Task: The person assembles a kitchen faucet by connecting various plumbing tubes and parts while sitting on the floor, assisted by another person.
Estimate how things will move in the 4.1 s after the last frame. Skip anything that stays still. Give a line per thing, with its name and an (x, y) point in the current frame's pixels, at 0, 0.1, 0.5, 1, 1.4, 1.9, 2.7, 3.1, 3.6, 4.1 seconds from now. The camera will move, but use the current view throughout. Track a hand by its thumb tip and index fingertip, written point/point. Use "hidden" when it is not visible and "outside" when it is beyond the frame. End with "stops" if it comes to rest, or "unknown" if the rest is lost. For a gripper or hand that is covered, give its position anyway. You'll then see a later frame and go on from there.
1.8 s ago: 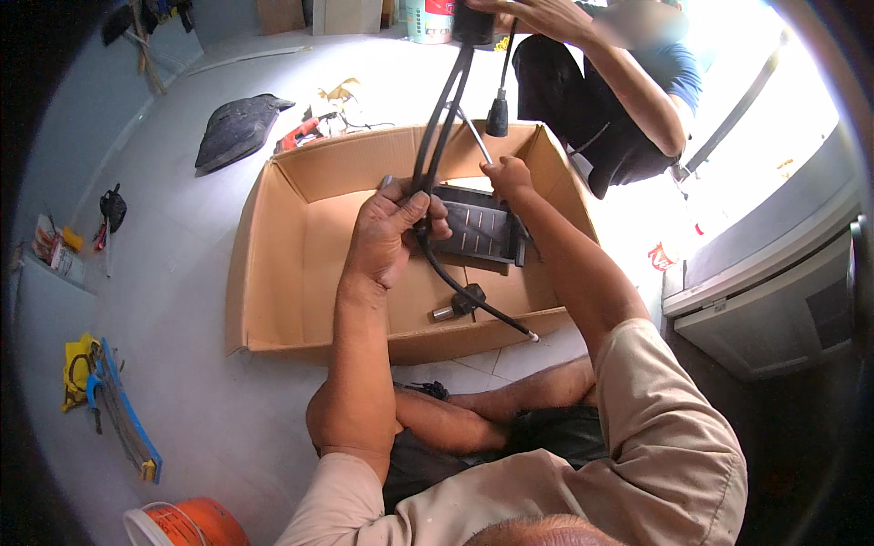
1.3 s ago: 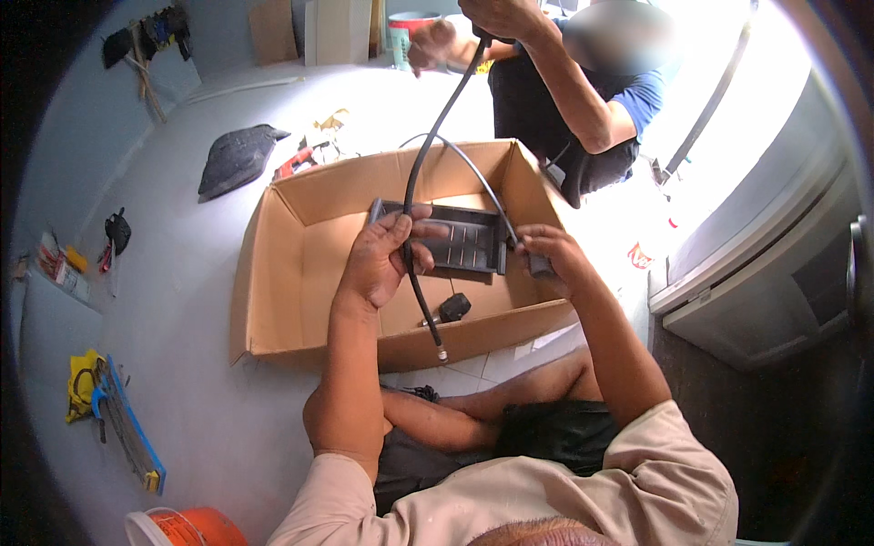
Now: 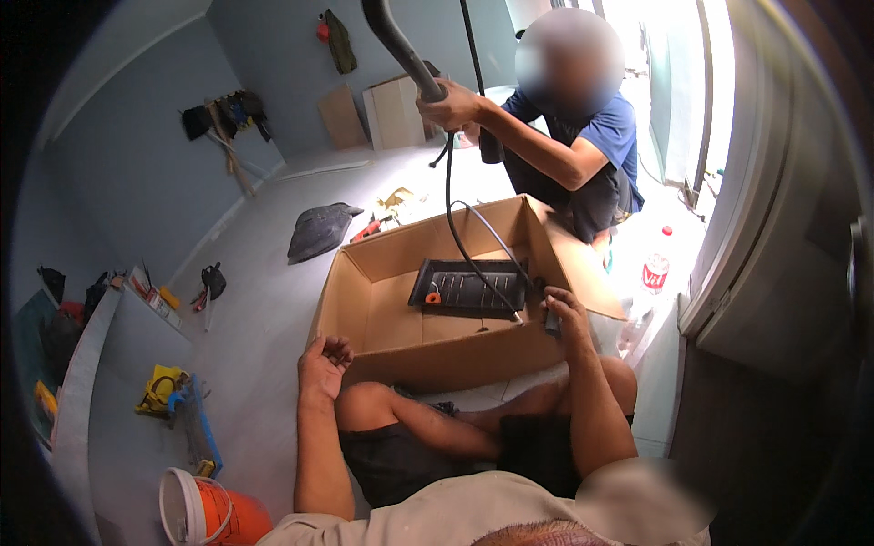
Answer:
left hand: (318, 332)/(332, 340) (320, 335)/(332, 342) (332, 327)/(343, 332) (343, 339)/(352, 347) (332, 343)/(339, 351) (337, 347)/(343, 354) (332, 351)/(340, 357) (329, 351)/(338, 359) (330, 351)/(337, 362) (310, 352)/(319, 358)
right hand: (549, 298)/(547, 289) (547, 299)/(546, 291) (550, 301)/(547, 293) (546, 304)/(545, 295) (546, 306)/(542, 299) (545, 307)/(540, 300) (544, 312)/(540, 300) (542, 310)/(543, 295) (538, 314)/(540, 299) (535, 316)/(535, 303)

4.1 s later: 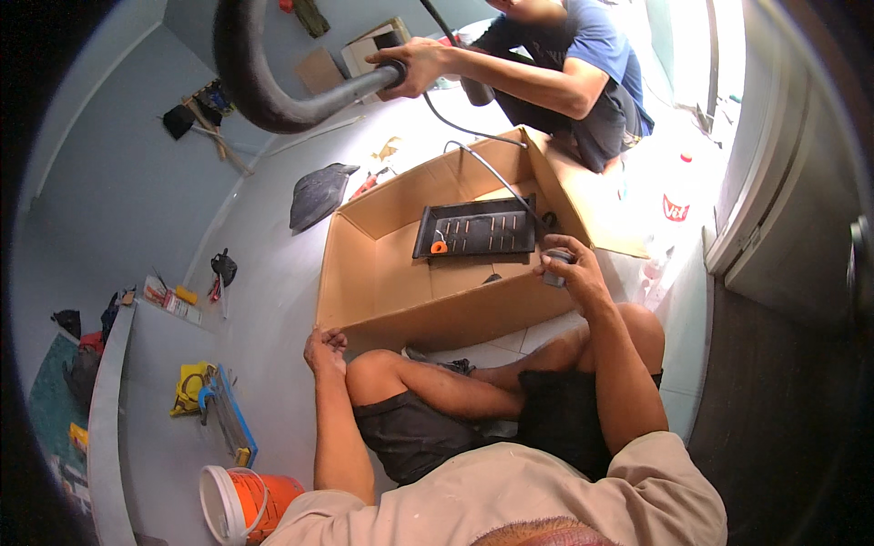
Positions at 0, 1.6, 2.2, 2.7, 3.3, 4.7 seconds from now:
gray plastic mounting nut: (556, 268) hidden (539, 293) (525, 330) (525, 318) (507, 218)
gray braided supply hose: (494, 172) (494, 172) (494, 172) (494, 172) (472, 194) (283, 163)
right hand: (545, 257)/(544, 242) (536, 306)/(535, 289) (534, 304)/(531, 279) (526, 334)/(523, 315) (513, 336)/(514, 338) (511, 239)/(500, 198)

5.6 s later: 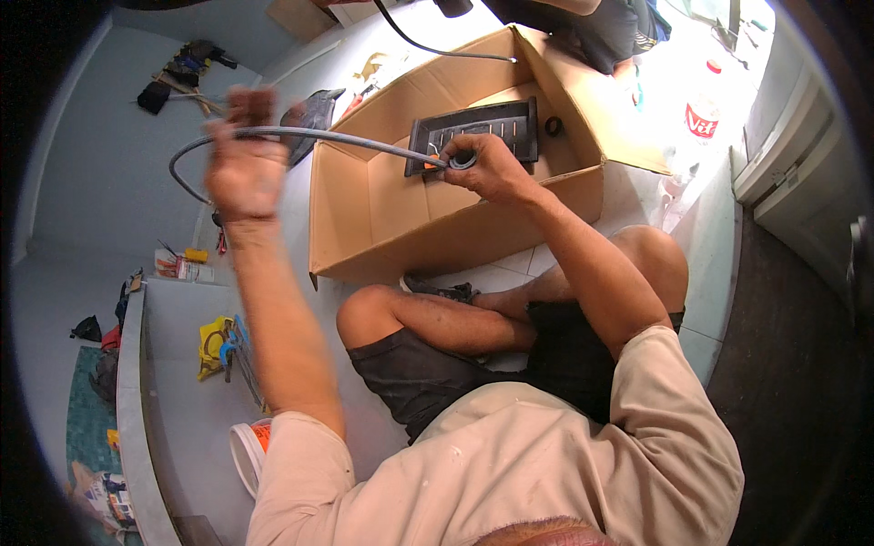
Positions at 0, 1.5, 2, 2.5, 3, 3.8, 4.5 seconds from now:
gray plastic mounting nut: (460, 157) (361, 245) (406, 276) (376, 228) (406, 209) (368, 280) (380, 281)
gray braided supply hose: (280, 131) (355, 221) (417, 267) (420, 221) (452, 223) (370, 279) (386, 289)
left hand: (216, 125)/(242, 101) (326, 221)/(348, 219) (372, 228)/(403, 238) (345, 222)/(368, 211) (373, 208)/(393, 191) (353, 277)/(383, 271) (359, 275)/(383, 264)
right hand: (446, 174)/(450, 164) (508, 194)/(507, 191) (528, 316)/(535, 265) (561, 265)/(558, 243) (536, 279)/(527, 255) (508, 165)/(516, 162) (501, 111)/(509, 113)

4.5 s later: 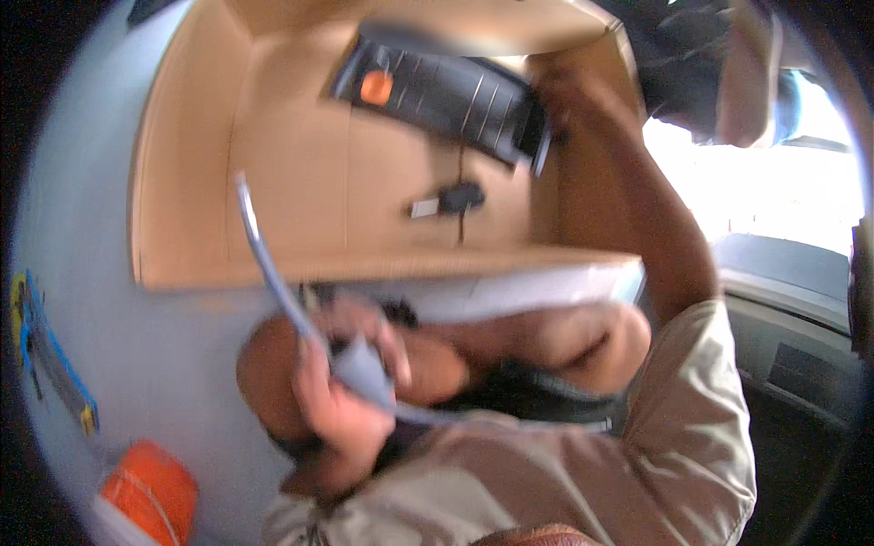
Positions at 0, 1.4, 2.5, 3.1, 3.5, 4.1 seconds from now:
gray plastic mounting nut: (362, 373) (319, 276) (336, 267) (309, 226) (385, 278) (368, 364)
gray braided supply hose: (417, 414) (409, 382) (437, 383) (470, 357) (488, 401) (479, 409)
gray braided supply hose: hidden hidden hidden (539, 428) (514, 381) (496, 401)
left hand: (289, 342)/(352, 324) (282, 223)/(327, 233) (307, 216)/(346, 223) (242, 187)/(295, 173) (211, 248)/(362, 162) (229, 370)/(332, 221)
right hand: (542, 87)/(539, 91) (473, 296)/(482, 281) (641, 76)/(673, 78) (614, 297)/(633, 268) (523, 398)/(528, 370) (501, 377)/(513, 355)

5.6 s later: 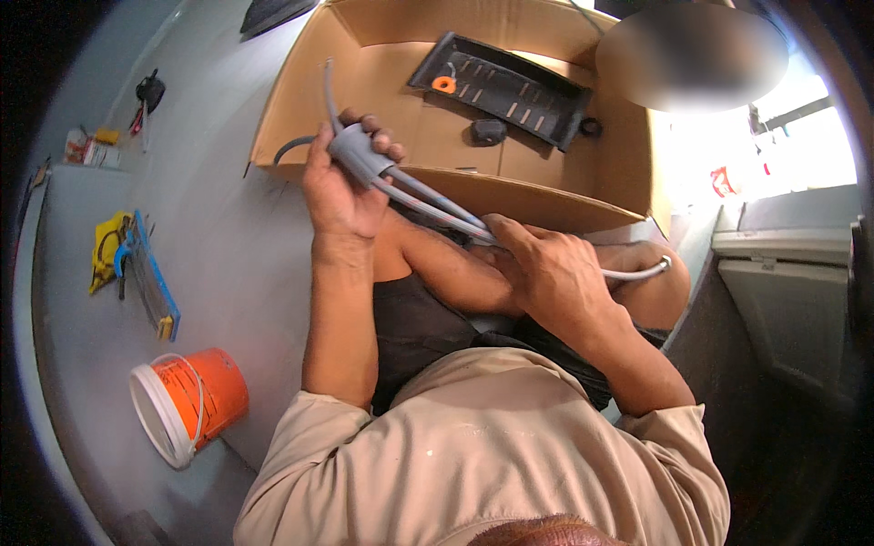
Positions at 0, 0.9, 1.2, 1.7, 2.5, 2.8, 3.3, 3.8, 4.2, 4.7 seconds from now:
gray plastic mounting nut: (359, 154) (471, 220) (387, 178) (433, 146) (504, 104) (521, 171) (524, 226) (542, 251) (511, 228) (441, 171)
gray braided supply hose: (457, 225) (519, 263) (567, 276) (650, 229) (664, 180) (631, 192) (615, 223) (596, 222) (586, 201) (597, 274)
gray braided supply hose: (457, 212) (511, 252) (506, 252) (618, 210) (627, 147) (582, 156) (575, 170) (566, 179) (543, 182) (537, 245)
threaded metal tube: (463, 171) (463, 171) (463, 171) (463, 171) (545, 114) (570, 184) (569, 203) (558, 210) (508, 183) (416, 149)
left hand: (321, 127)/(349, 116) (433, 172)/(461, 188) (338, 144)/(374, 148) (454, 164)/(457, 144) (531, 136)/(538, 113) (554, 211)/(569, 171) (543, 255)/(529, 164) (545, 216)/(552, 180) (474, 165)/(506, 163) (400, 141)/(422, 132)
right hand: (504, 255)/(497, 224) (529, 292)/(531, 253) (575, 299)/(579, 279) (647, 242)/(647, 236) (626, 186)/(632, 186) (584, 188)/(582, 185) (580, 215)/(572, 199) (565, 231)/(561, 216) (568, 218)/(551, 219) (578, 288)/(571, 273)

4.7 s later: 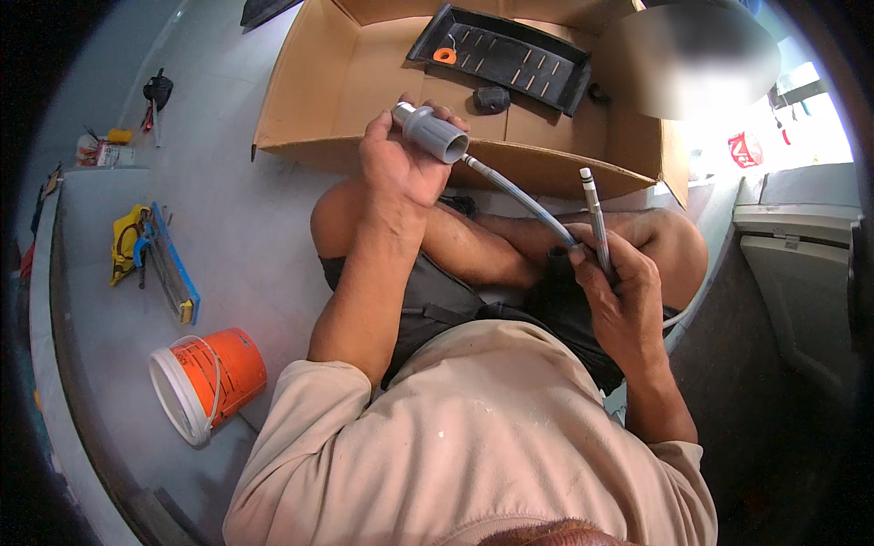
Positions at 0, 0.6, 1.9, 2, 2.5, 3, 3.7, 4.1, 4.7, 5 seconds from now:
gray plastic mounting nut: (437, 136) (450, 141) (558, 188) (556, 188) (572, 184) (566, 175) (569, 177) (565, 179) (561, 175) (546, 183)
gray braided supply hose: (601, 239) (616, 249) (634, 199) (633, 200) (636, 188) (636, 188) (630, 176) (620, 173) (616, 167) (603, 189)
gray braided supply hose: (535, 207) (544, 223) (635, 175) (634, 176) (641, 150) (643, 151) (629, 148) (621, 142) (617, 135) (628, 123)
threaded metal tube: (406, 115) (401, 115) (513, 144) (514, 143) (526, 143) (514, 127) (523, 139) (526, 139) (523, 138) (496, 121)
left hand: (394, 110)/(415, 99) (379, 103)/(411, 90) (479, 123)/(525, 124) (477, 121)/(523, 122) (498, 127)/(533, 112) (502, 129)/(512, 91) (510, 144)/(522, 99) (514, 143)/(525, 101) (508, 142)/(519, 108) (478, 122)/(490, 98)
right hand: (580, 254)/(573, 238) (589, 269)/(586, 265) (561, 218)/(579, 185) (561, 217)/(579, 184) (584, 201)/(583, 180) (577, 201)/(583, 176) (589, 191)/(578, 175) (597, 187)/(576, 176) (594, 178)/(570, 174) (558, 198)/(566, 181)

